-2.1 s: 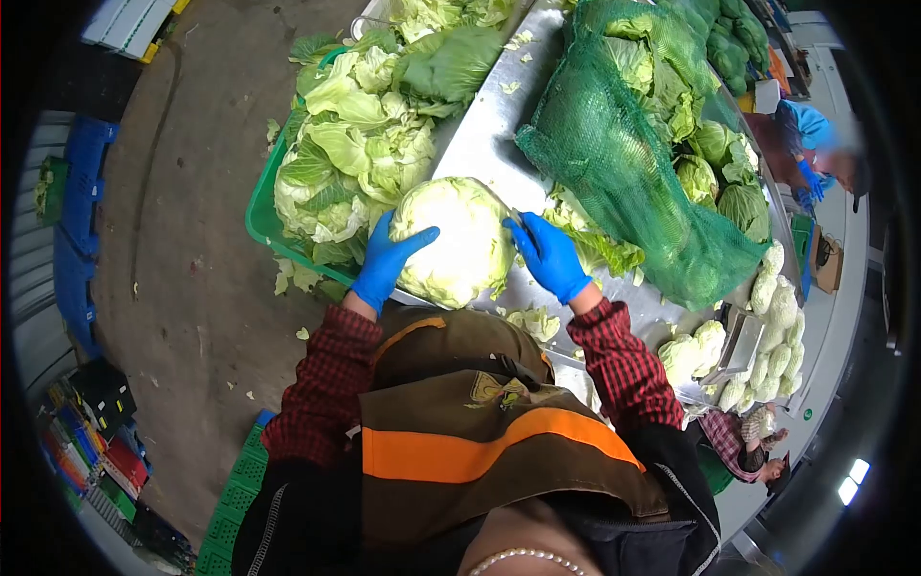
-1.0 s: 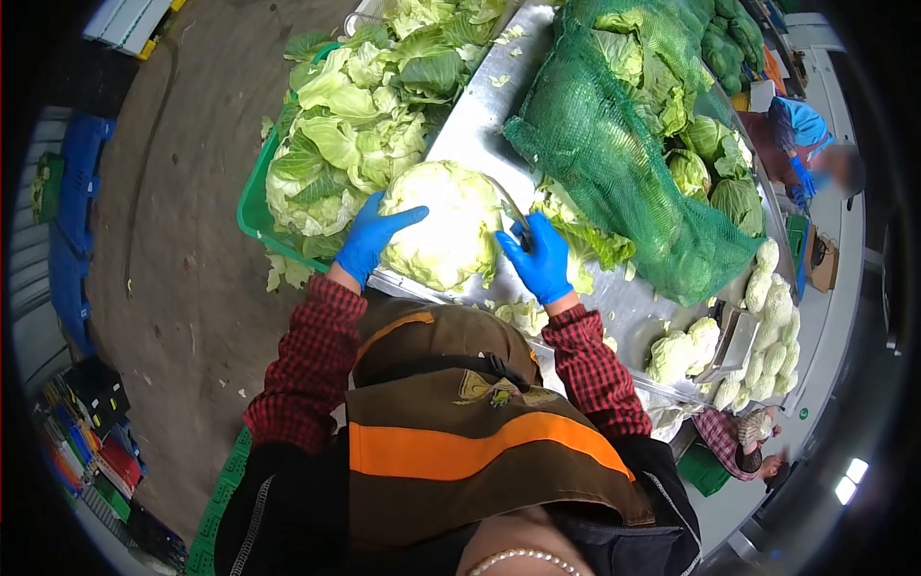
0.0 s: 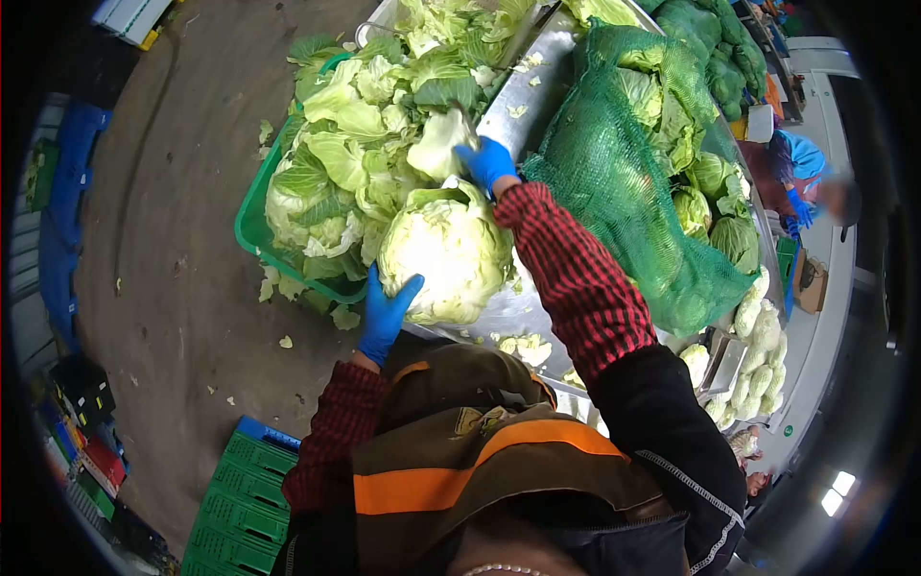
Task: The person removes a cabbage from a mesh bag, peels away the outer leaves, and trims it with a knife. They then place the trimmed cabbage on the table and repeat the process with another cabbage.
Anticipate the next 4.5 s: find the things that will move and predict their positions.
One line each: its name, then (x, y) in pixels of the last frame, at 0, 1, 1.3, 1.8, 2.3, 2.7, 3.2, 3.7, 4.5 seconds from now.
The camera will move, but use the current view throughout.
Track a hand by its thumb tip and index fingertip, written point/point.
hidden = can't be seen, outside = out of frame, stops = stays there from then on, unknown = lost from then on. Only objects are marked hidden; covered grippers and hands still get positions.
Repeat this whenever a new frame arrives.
large pale cabbage: (445, 255) (457, 264) (459, 278) stops
curved knife: (469, 132) (469, 156) (496, 154) (513, 299) (513, 279) (501, 257) (484, 225) (508, 187) (491, 229)
left hand: (421, 282)/(397, 255) (449, 279)/(412, 234) (428, 266)/(387, 225) (464, 282)/(444, 225) (463, 280)/(439, 224) (466, 282)/(439, 220) (480, 282)/(443, 216) (470, 288)/(433, 221) (472, 292)/(446, 213)
right hand: (451, 147)/(473, 140) (460, 175)/(475, 163) (494, 176)/(505, 168) (521, 310)/(526, 308) (517, 292)/(523, 291) (482, 280)/(509, 232) (494, 269)/(490, 220) (501, 224)/(513, 187) (484, 266)/(497, 225)

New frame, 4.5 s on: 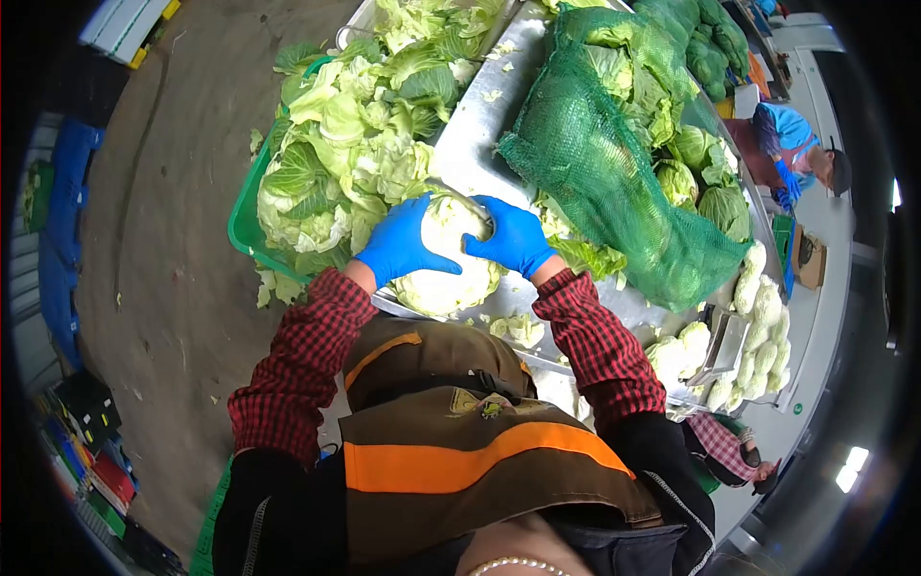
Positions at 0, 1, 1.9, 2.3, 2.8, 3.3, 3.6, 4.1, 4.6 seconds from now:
large pale cabbage: (448, 255) (449, 244) (450, 241) (444, 244) (439, 231) stops
curved knife: (469, 204) (503, 249) (471, 169) (460, 142) (495, 196) (483, 251) (485, 250) (485, 186) (483, 161)
left hand: (454, 268)/(425, 193) (448, 235)/(407, 193) (450, 236)/(415, 196) (438, 252)/(397, 217) (445, 257)/(421, 176) (445, 254)/(418, 176) (447, 255)/(413, 178) (446, 252)/(412, 181) (447, 260)/(408, 186)
right hand: (464, 240)/(475, 201) (510, 268)/(513, 265) (481, 218)/(507, 194) (448, 153)/(467, 147) (500, 202)/(502, 201) (488, 268)/(494, 269) (491, 264)/(494, 262) (466, 225)/(493, 193) (474, 186)/(490, 166)

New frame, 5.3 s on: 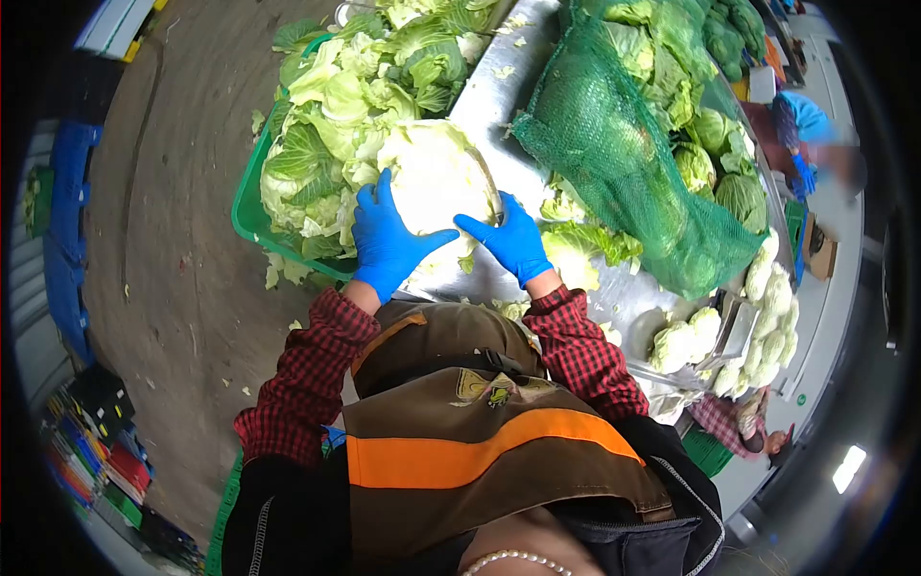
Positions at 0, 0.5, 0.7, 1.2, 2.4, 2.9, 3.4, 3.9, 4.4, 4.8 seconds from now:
large pale cabbage: (437, 197) (438, 203) (438, 202) (438, 200) (449, 205) (448, 205) (439, 201) (437, 200) (450, 243) (448, 253)
curved knife: (492, 190) (492, 242) (488, 247) (492, 245) (527, 228) (501, 199) (545, 186) (538, 217) (540, 136) (478, 200)
left hand: (449, 234)/(387, 169) (450, 235)/(383, 174) (453, 234)/(384, 173) (458, 233)/(388, 174) (465, 244)/(401, 185) (466, 242)/(404, 182) (447, 231)/(381, 173) (424, 246)/(383, 154) (456, 259)/(410, 194) (457, 277)/(412, 205)
right hand: (457, 219)/(491, 194) (496, 264)/(498, 258) (494, 269)/(496, 263) (497, 272)/(501, 267) (493, 252)/(514, 239) (481, 236)/(505, 201) (514, 195)/(524, 190) (495, 223)/(510, 204) (514, 159)/(543, 136) (462, 229)/(464, 204)

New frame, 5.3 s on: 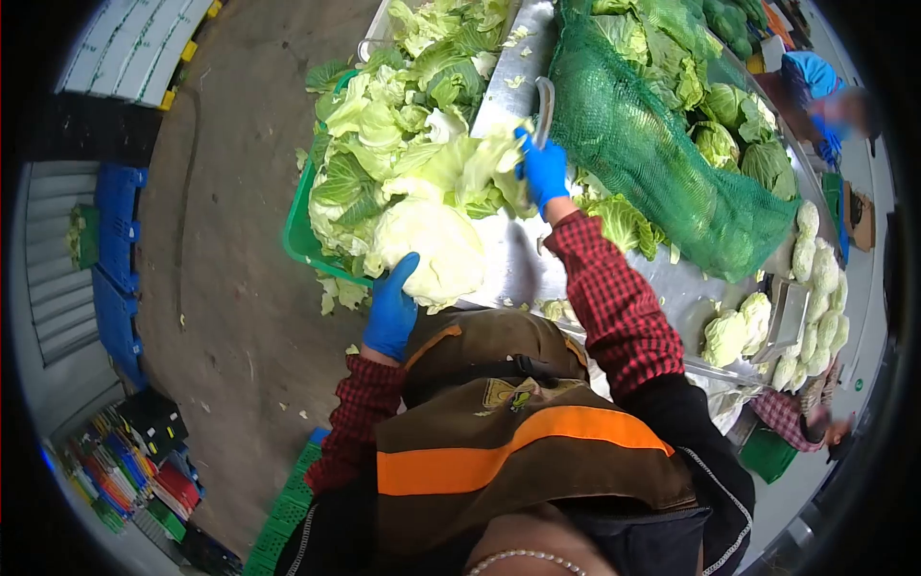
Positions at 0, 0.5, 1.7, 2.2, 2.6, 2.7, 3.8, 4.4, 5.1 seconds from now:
large pale cabbage: (429, 251) (434, 224) (494, 245) (490, 249) (488, 246) (486, 241) (477, 239) (480, 239) (454, 232)
curved knife: (543, 122) (494, 239) (553, 265) (551, 239) (567, 208) (577, 227) (536, 252) (544, 224) (566, 190)
left hand: (412, 261)/(414, 241) (419, 237)/(421, 213) (483, 290)/(511, 229) (472, 251)/(460, 219) (448, 237)/(454, 222) (447, 234)/(453, 221) (451, 222)/(453, 214) (460, 225)/(453, 213) (403, 226)/(427, 221)
right hand: (514, 129)/(514, 146) (456, 251)/(462, 211) (527, 220)/(523, 232) (524, 228)/(527, 224) (547, 215)/(558, 211) (564, 222)/(570, 218) (530, 257)/(537, 260) (519, 242)/(538, 241) (552, 199)/(545, 202)

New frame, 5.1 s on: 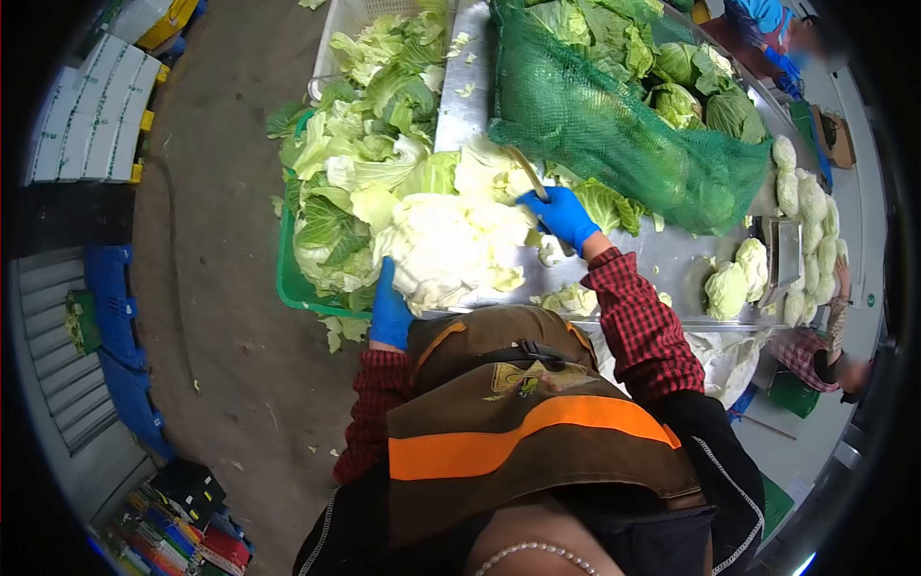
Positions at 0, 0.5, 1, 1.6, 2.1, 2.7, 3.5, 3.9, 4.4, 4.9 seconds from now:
large pale cabbage: (437, 252) (391, 273) (458, 274) (456, 276) (453, 261) (432, 244) (584, 214) (695, 272) (772, 280) (762, 193)
curved knife: (537, 187) (450, 214) (512, 232) (532, 233) (590, 228) (597, 183) (649, 259) (674, 338) (752, 319) (747, 214)
left hand: (387, 258)/(410, 247) (337, 292)/(372, 261) (445, 288)/(425, 239) (433, 282)/(419, 242) (394, 258)/(428, 234) (455, 272)/(450, 242) (556, 204)/(569, 188) (713, 270)/(702, 239) (704, 282)/(696, 273) (703, 198)/(699, 184)
right hand: (525, 199)/(518, 203) (429, 231)/(420, 205) (493, 271)/(499, 230) (508, 273)/(515, 242) (565, 284)/(555, 262) (559, 200)/(560, 190) (633, 269)/(625, 239) (709, 301)/(685, 286) (777, 303)/(767, 304) (770, 206)/(765, 201)

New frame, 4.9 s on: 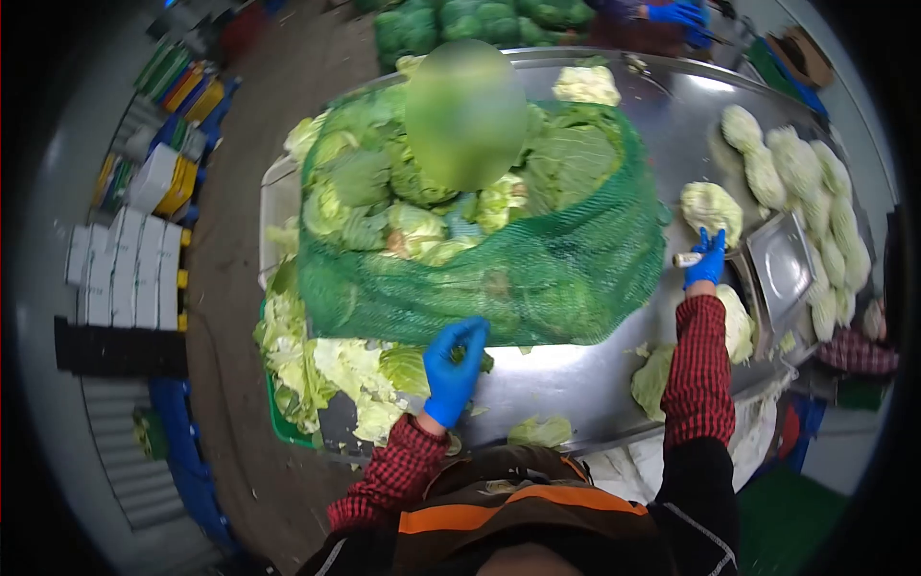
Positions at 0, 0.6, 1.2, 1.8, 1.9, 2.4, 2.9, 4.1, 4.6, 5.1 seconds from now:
large pale cabbage: (709, 213) (720, 194) stops
curved knife: (688, 261) (516, 261) (517, 236) (518, 203) (512, 225) (340, 381) (316, 378) hidden (298, 367) hidden
leafy green cabbage: (492, 281) (492, 281) (495, 269) (487, 194) (490, 228) (374, 382) (359, 370) (367, 390) (380, 396) (377, 391)
green mesh bag: (482, 245) (472, 258) (447, 241) stops
left hand: (481, 336)/(475, 320) (405, 308)/(391, 301) (443, 301)/(454, 262) (357, 322)/(283, 257) (275, 360)/(249, 309) (305, 423)/(308, 409) (254, 413)/(257, 395) (319, 419)/(275, 388) (328, 428)/(282, 397) (334, 432)/(290, 399)
right hand: (717, 232)/(711, 225) (487, 209)/(485, 199) (464, 252)/(509, 255) (524, 204)/(484, 170) (505, 258)/(469, 219) (325, 399)/(325, 377) (307, 411)/(305, 369) (299, 384)/(317, 356) (289, 403)/(321, 375) (334, 375)/(346, 355)

